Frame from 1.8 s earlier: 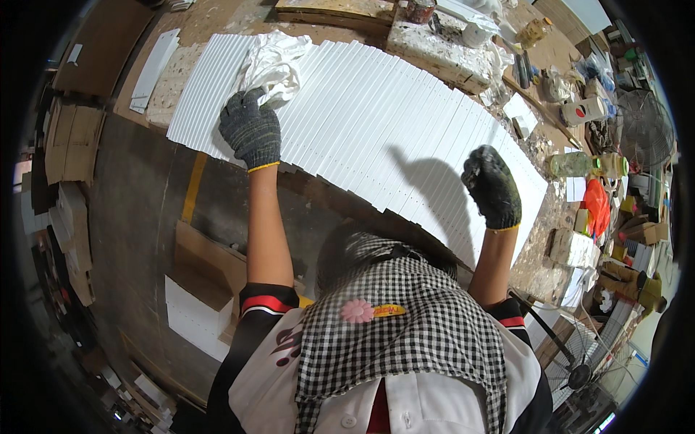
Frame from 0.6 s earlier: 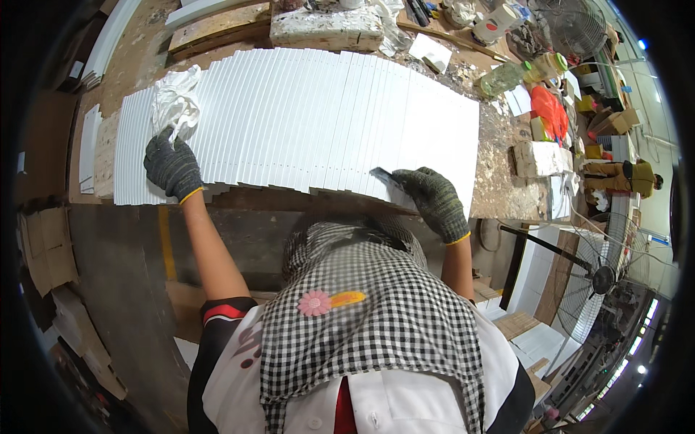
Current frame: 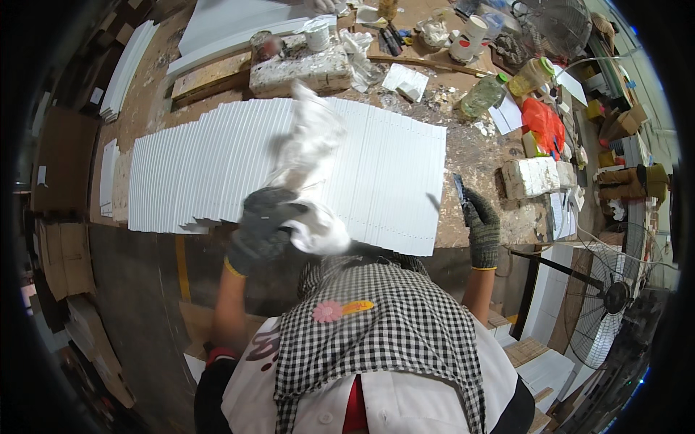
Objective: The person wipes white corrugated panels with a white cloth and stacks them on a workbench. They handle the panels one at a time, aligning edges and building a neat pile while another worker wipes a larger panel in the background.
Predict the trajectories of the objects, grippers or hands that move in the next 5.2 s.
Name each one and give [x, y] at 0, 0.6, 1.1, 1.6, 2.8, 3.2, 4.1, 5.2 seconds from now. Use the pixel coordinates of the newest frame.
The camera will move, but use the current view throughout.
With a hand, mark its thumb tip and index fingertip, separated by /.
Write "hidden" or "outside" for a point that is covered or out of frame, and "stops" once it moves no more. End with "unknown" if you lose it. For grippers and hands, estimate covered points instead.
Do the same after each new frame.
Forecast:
white cloth: [309, 168] [280, 95] [244, 125] stops
small metal scraper blade: [459, 188] [480, 154] [395, 112] [390, 117] [393, 121] [388, 125] [390, 110] [398, 109]
left hand: [288, 227]/[291, 202] [272, 131]/[268, 113] [263, 156]/[250, 141] stops
right hand: [465, 205]/[465, 193] [490, 169]/[488, 159] [414, 123]/[398, 106] [413, 123]/[398, 113] [411, 130]/[398, 119] [411, 129]/[394, 121] [412, 120]/[395, 108] [422, 115]/[411, 104]

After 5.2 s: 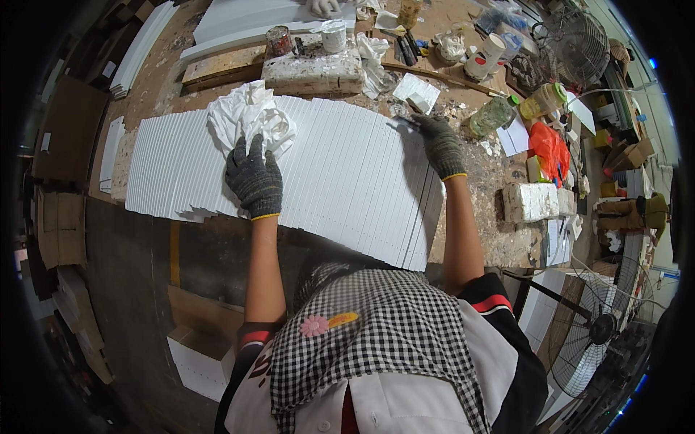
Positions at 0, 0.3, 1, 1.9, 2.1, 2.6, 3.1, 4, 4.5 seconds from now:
white cloth: [251, 119] [251, 120] [260, 142] stops
small metal scraper blade: [406, 120] [473, 147] [403, 130] [403, 131] [401, 138] [404, 122] [396, 121] [387, 122] [385, 117]
left hand: [267, 154]/[257, 137] [268, 153]/[254, 134] [407, 277]/[428, 263] [407, 266]/[425, 264] [407, 266]/[426, 264] [407, 266]/[424, 265] [409, 266]/[423, 265] stops
right hand: [429, 129]/[419, 116] [471, 161]/[472, 150] [418, 141]/[412, 130] [421, 141]/[410, 130] [421, 145]/[409, 135] [422, 135]/[410, 122] [414, 132]/[404, 121] [400, 131]/[392, 120] [399, 123]/[391, 115]

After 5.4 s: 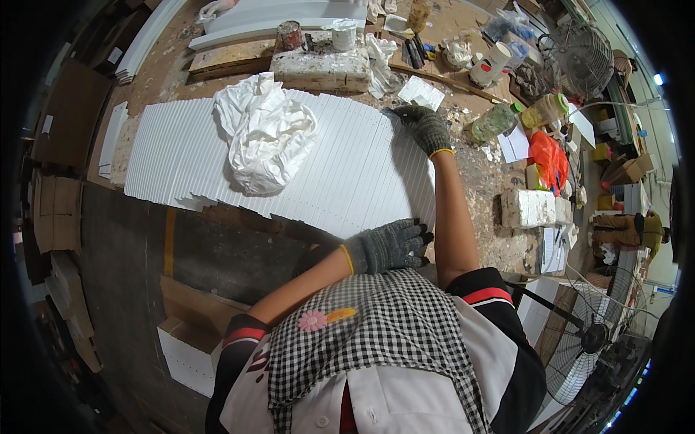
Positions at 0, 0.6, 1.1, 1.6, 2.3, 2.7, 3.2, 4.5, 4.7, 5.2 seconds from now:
white cloth: [266, 133] [266, 133] [266, 133] [266, 133] [266, 133] [266, 133] [266, 118] [430, 97] [394, 175] [336, 111]
small metal scraper blade: [391, 112] [386, 119] [385, 112] [365, 103] [348, 107] [485, 158] [537, 198] [532, 206] stops
left hand: [410, 260]/[423, 261] [409, 260]/[427, 261] [410, 260]/[430, 261] [420, 266]/[432, 245] [420, 261]/[423, 242] [409, 262]/[426, 253] [263, 153]/[257, 135] [412, 272]/[420, 268] [410, 275]/[419, 269] [414, 273]/[427, 266]
right hand: [404, 119]/[397, 111] [402, 122]/[394, 115] [398, 120]/[391, 112] [377, 111]/[372, 104] [359, 113]/[353, 111] [486, 167]/[486, 161] [529, 192]/[539, 187] [427, 146]/[428, 132] [410, 210]/[407, 197] [336, 139]/[342, 110]

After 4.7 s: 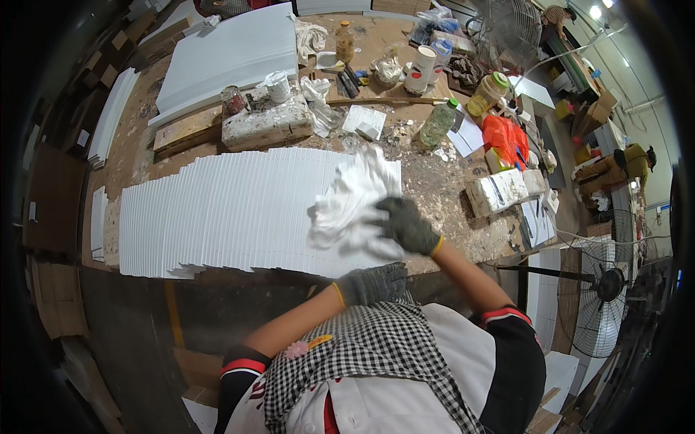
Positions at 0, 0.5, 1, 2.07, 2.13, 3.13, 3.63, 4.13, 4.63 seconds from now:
white cloth: [353, 204] [283, 162] [261, 204] stops
bunch of white panels: hidden hidden [383, 217] [411, 228] [415, 230] [458, 211] [479, 210] stops
bunch of white panels: hidden hidden hidden hidden hidden hidden hidden [360, 216] [381, 222]
left hand: [395, 291]/[403, 283] [397, 288]/[409, 278] [354, 266]/[362, 255] [395, 260]/[389, 236] [409, 252]/[401, 222] [477, 253]/[456, 217] [414, 232]/[419, 219] [336, 237]/[342, 223] [352, 236]/[356, 220]
right hand: [375, 232]/[367, 221] [285, 189]/[285, 162] [369, 234]/[402, 202] [422, 234]/[435, 214] [431, 233]/[435, 219] [479, 219]/[473, 221] [468, 222]/[480, 203] [345, 237]/[369, 199] [380, 234]/[406, 202]

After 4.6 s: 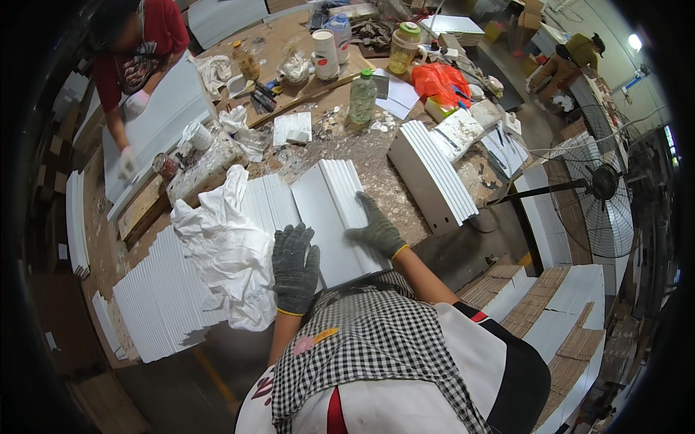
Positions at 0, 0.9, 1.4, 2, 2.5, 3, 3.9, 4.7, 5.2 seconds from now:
white cloth: [228, 250] [228, 250] [228, 250] [228, 250] [228, 250] [228, 250] [228, 250] [228, 250] [203, 245]
bunch of white panels: [342, 220] [385, 194] [412, 179] [418, 183] stops
bunch of white panels: hidden hidden hidden hidden [286, 233] [297, 230] [341, 212] [380, 189] [385, 198]
left hand: [314, 248]/[311, 232] [410, 223]/[374, 198] [413, 216]/[413, 199] [313, 242]/[299, 221] [260, 258]/[255, 248] [253, 261]/[249, 252] [333, 222]/[330, 214] [383, 230]/[369, 201] [233, 260]/[215, 248]
right hand: [345, 232]/[359, 191] [407, 192]/[408, 186] [414, 198]/[425, 176] [346, 205]/[351, 171] [276, 248]/[291, 193] [282, 243]/[293, 190] [360, 203]/[349, 186] [392, 208]/[393, 193] [271, 247]/[267, 222]

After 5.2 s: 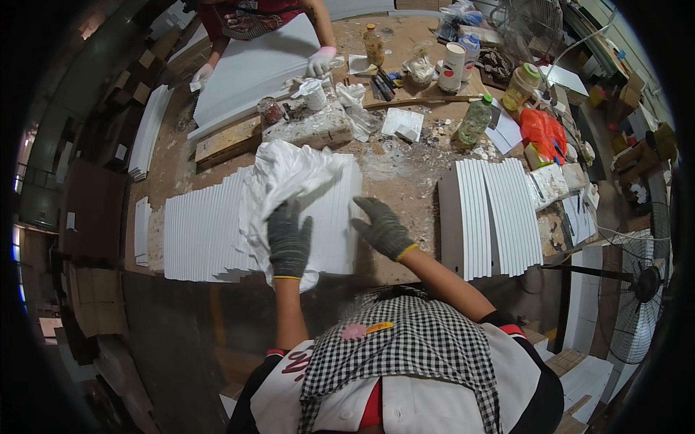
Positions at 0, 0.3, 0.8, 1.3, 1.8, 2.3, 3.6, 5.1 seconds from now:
white cloth: [285, 195] [257, 204] [259, 219] [259, 219] [259, 219] [259, 219] [244, 212] [255, 224]
bunch of white panels: hidden [340, 214] [359, 212] [370, 216] [384, 215] [424, 219] [441, 224] [441, 224]
bunch of white panels: hidden hidden hidden hidden hidden hidden [310, 215] [326, 208]
left hand: [309, 220]/[296, 202] [261, 215]/[247, 209] [340, 243]/[331, 223] [336, 234]/[340, 221] [364, 232]/[369, 230] [428, 243]/[403, 207] [258, 223]/[244, 213] [310, 230]/[311, 218]
right hand: [353, 222]/[357, 198] [319, 226]/[349, 181] [340, 225]/[366, 184] [376, 220]/[398, 190] [405, 214]/[405, 200] [432, 232]/[436, 220] [294, 226]/[322, 185] [311, 220]/[332, 183]

